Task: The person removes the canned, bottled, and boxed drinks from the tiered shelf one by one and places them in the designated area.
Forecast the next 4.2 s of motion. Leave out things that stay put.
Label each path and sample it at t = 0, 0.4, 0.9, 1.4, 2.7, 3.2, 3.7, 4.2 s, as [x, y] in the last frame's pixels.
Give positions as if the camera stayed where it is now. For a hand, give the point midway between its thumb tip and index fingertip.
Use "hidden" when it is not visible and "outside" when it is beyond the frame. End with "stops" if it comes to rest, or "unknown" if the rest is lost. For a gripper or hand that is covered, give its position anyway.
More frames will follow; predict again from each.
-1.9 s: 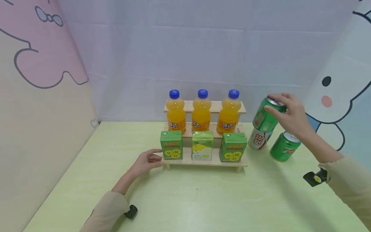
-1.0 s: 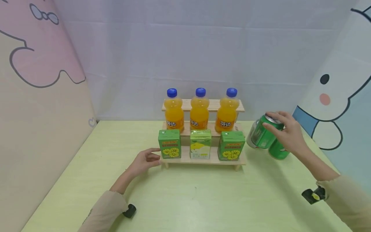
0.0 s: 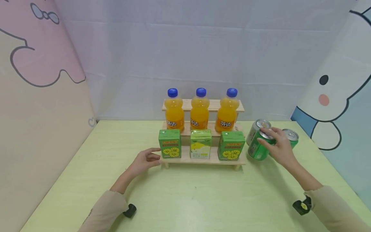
right hand: [259, 135] [257, 137] [256, 138] [256, 139] [257, 118] [248, 102] [237, 96] [210, 91]

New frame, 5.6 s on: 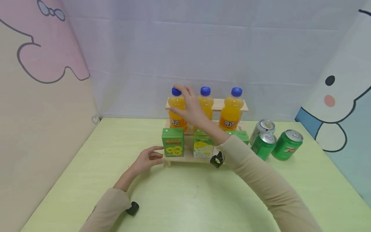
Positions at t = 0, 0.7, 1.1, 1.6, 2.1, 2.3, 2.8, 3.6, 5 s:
orange Fanta bottle with blue cap: [177, 110] [177, 111] [178, 110] [179, 107] [185, 105] [192, 105] [207, 106] [237, 109] [284, 132]
right hand: [170, 97] [171, 96] [171, 97] [174, 94] [183, 92] [191, 91] [208, 93] [242, 96] [288, 119]

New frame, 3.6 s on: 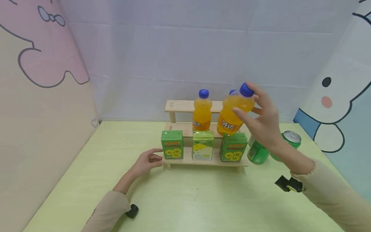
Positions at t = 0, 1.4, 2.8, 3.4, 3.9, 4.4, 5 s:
orange Fanta bottle with blue cap: [235, 111] [282, 133] [268, 157] [263, 160] stops
right hand: [239, 98] [286, 120] [272, 146] [266, 148] [266, 150] [266, 150] [265, 136]

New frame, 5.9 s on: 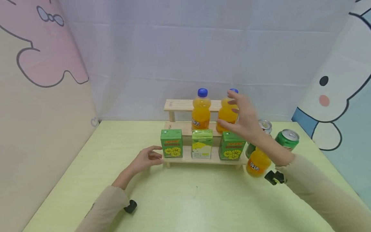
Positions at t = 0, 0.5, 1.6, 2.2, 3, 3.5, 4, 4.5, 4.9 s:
orange Fanta bottle with blue cap: [201, 112] [201, 112] [201, 112] [201, 112] [207, 106] [217, 102] [233, 107] [254, 111] [270, 114]
right hand: [221, 107] [204, 99] [197, 99] [198, 101] [206, 97] [220, 93] [240, 95] [261, 100] [278, 103]

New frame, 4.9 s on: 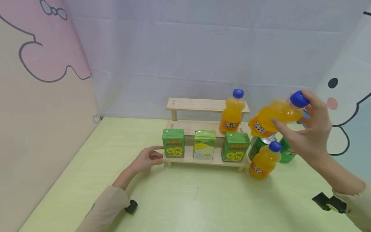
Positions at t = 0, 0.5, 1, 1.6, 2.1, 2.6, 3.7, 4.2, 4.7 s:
orange Fanta bottle with blue cap: [277, 116] [299, 122] [311, 127] [310, 139] [301, 149] [295, 155] [287, 156] stops
right hand: [287, 105] [310, 109] [324, 115] [319, 126] [310, 136] [301, 145] [290, 145] [291, 146] [290, 141]

